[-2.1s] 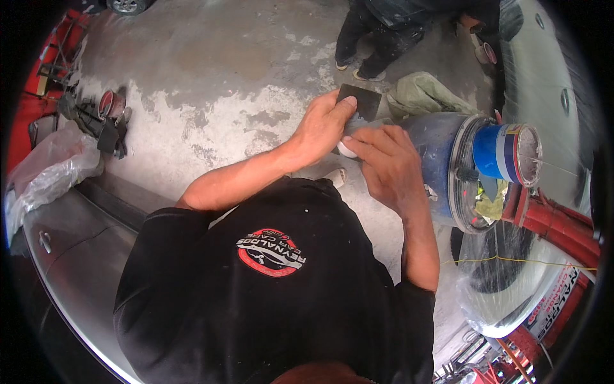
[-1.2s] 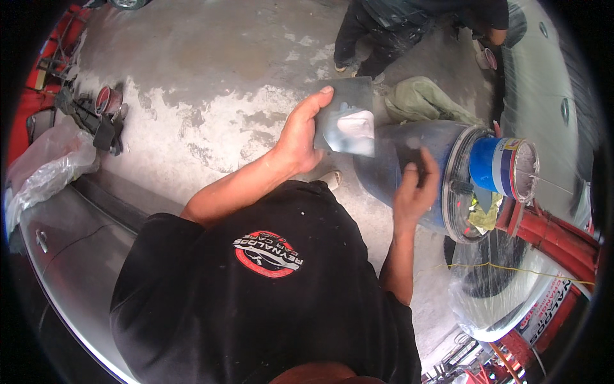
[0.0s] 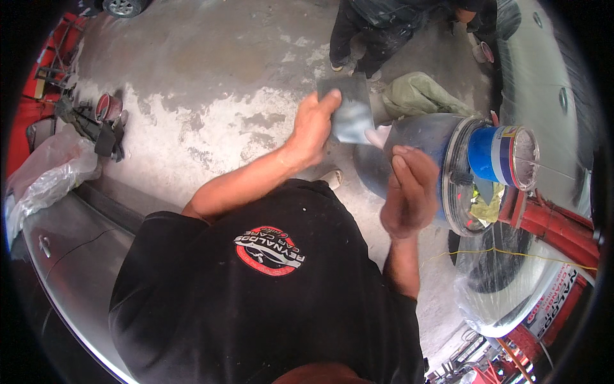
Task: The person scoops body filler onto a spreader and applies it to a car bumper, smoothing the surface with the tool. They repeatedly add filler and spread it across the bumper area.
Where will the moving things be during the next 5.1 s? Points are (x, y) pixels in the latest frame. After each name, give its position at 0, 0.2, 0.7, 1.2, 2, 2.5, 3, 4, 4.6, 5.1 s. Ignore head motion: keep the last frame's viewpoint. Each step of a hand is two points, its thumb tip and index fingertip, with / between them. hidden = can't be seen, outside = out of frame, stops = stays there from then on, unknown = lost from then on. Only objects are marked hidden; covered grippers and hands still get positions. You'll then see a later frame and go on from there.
metal spreader plate used as filler palette: (346, 109) (346, 122) (346, 136) (344, 111) (322, 101) (323, 74) (329, 97) (353, 121) (326, 125) (313, 126)
metal spreader blade: (391, 140) (371, 151) (374, 151) (350, 139) (362, 128) (387, 147) (525, 189) (352, 153) (380, 148) (374, 148)
left hand: (337, 91)/(349, 93) (334, 103)/(350, 106) (338, 114)/(353, 120) (342, 103)/(345, 107) (315, 85)/(327, 82) (297, 58)/(304, 65) (313, 75)/(326, 79) (348, 106)/(348, 115) (316, 102)/(336, 108) (304, 99)/(328, 110)
right hand: (394, 169)/(391, 156) (372, 163)/(370, 145) (376, 175)/(366, 157) (348, 170)/(331, 150) (364, 157)/(351, 133) (393, 172)/(387, 147) (514, 193)/(520, 173) (361, 178)/(347, 159) (368, 175)/(369, 149) (371, 172)/(363, 147)

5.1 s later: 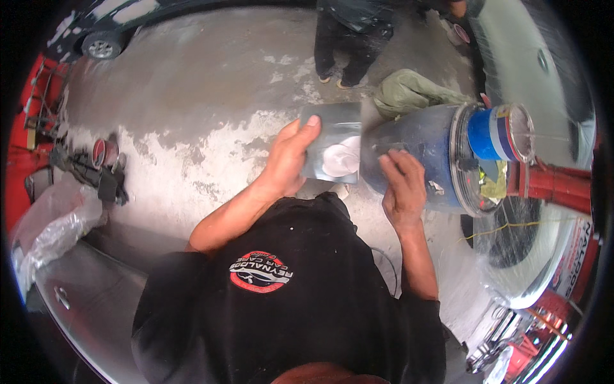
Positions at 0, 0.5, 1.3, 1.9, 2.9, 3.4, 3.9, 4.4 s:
metal spreader plate used as filler palette: (332, 143) (311, 116) (319, 121) (311, 117) (306, 95) (328, 104) (353, 62) (320, 40)
metal spreader blade: (390, 154) (335, 168) (339, 160) (525, 153) (348, 147) (395, 114) (375, 47) (336, 26)
left hand: (320, 119)/(342, 125) (303, 105)/(317, 107) (302, 109)/(305, 109) (290, 97)/(305, 97) (302, 90)/(310, 90) (314, 87)/(332, 89) (341, 43)/(352, 49) (310, 26)/(321, 30)
right hand: (390, 176)/(382, 154) (354, 187)/(335, 172) (357, 180)/(339, 162) (519, 164)/(520, 144) (359, 173)/(340, 152) (398, 136)/(396, 111) (415, 57)/(404, 52) (483, 112)/(487, 116)

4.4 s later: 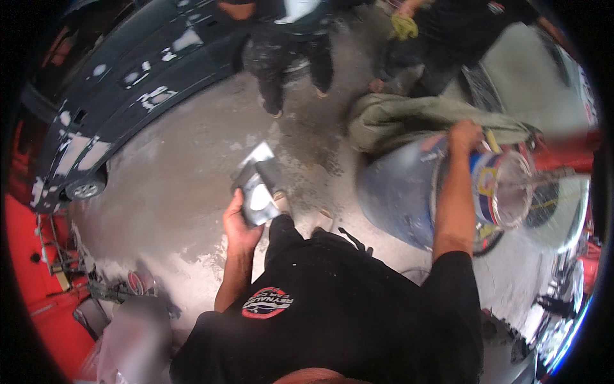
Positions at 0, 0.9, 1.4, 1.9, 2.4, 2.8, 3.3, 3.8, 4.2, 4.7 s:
metal spreader plate used as filler palette: (256, 196) (210, 137) (202, 145) (214, 181) (218, 177) (232, 168) (241, 175) (237, 185) (237, 189) (242, 190)
metal spreader blade: (261, 163) (219, 113) (208, 117) (216, 148) (218, 145) (235, 139) (241, 140) (231, 149) (232, 154) (236, 154)
red hardener tube: hidden hidden (322, 100) (329, 159) (314, 159) (285, 166) (253, 182) (242, 192) (236, 198) (242, 197)
left hand: (237, 188)/(251, 180) (195, 131)/(210, 125) (187, 139)/(199, 134) (195, 176)/(208, 167) (196, 171)/(212, 162) (213, 158)/(227, 152) (227, 159)/(243, 158) (224, 171)/(240, 168) (223, 176)/(239, 171) (229, 176)/(245, 173)
right hand: (463, 128)/(469, 127) (477, 113)/(481, 110) (347, 99)/(346, 89) (339, 143)/(334, 145) (333, 133)/(325, 129) (306, 135)/(300, 138) (275, 158)/(277, 160) (267, 164)/(271, 167) (265, 171)/(266, 171) (273, 171)/(272, 169)

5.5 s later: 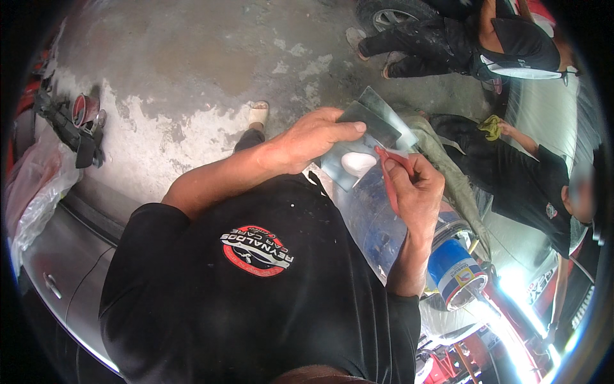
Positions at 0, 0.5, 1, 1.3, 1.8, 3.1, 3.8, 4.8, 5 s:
metal spreader plate used as filler palette: (356, 147) (357, 145) (364, 146) (366, 148) (361, 134) (370, 168) (391, 179) (130, 25) (99, 30)
metal spreader blade: (387, 117) (387, 116) (392, 118) (396, 120) (396, 126) (397, 160) (407, 137) (212, 27) (141, 17)
red hardener tube: (391, 178) (395, 177) (409, 174) (399, 165) (421, 205) (418, 288) hidden hidden hidden
left hand: (364, 126)/(366, 135) (363, 124)/(369, 133) (369, 126)/(375, 135) (374, 130)/(379, 137) (369, 111)/(373, 121) (376, 146)/(382, 154) (387, 158)/(394, 153) (120, 29)/(148, 12) (84, 40)/(102, 21)
right hand: (392, 163)/(394, 164) (396, 165)/(397, 166) (404, 169)/(407, 175) (398, 166)/(401, 162) (425, 195)/(424, 191) (405, 299)/(406, 289) (418, 158)/(403, 147) (249, 18)/(169, 30) outside/(120, 26)

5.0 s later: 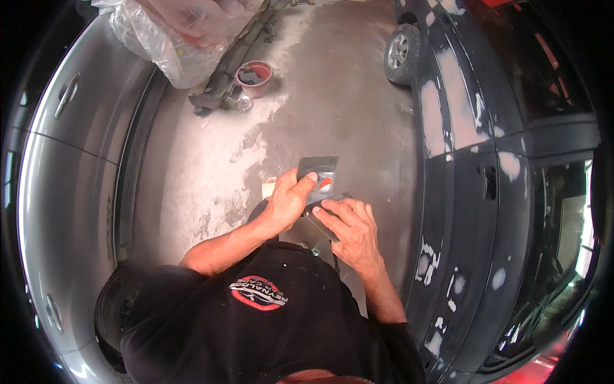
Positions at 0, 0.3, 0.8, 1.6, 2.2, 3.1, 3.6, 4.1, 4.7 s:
metal spreader plate used as filler palette: (318, 180) (304, 87) (316, 32) outside outside outside outside outside outside
metal spreader blade: (324, 217) (330, 117) (332, 37) outside outside outside outside outside outside
left hand: (312, 173)/(323, 174) (298, 79)/(309, 81) (314, 26)/(321, 29) outside outside outside outside outside outside
right hand: (336, 233)/(319, 210) (337, 134)/(325, 109) (346, 51)/(335, 37) (360, 1)/outside outside outside outside outside outside

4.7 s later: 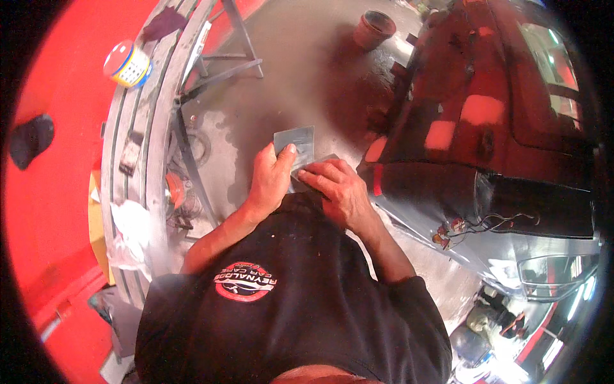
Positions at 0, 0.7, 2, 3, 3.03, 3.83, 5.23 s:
metal spreader plate used as filler palette: (296, 156) (341, 50) outside outside outside outside outside
metal spreader blade: (317, 168) (368, 65) outside outside outside outside outside
left hand: (290, 144)/(296, 146) (335, 39)/(342, 42) outside outside outside outside outside
right hand: (326, 195)/(304, 173) (367, 93)/(364, 64) outside outside outside outside outside

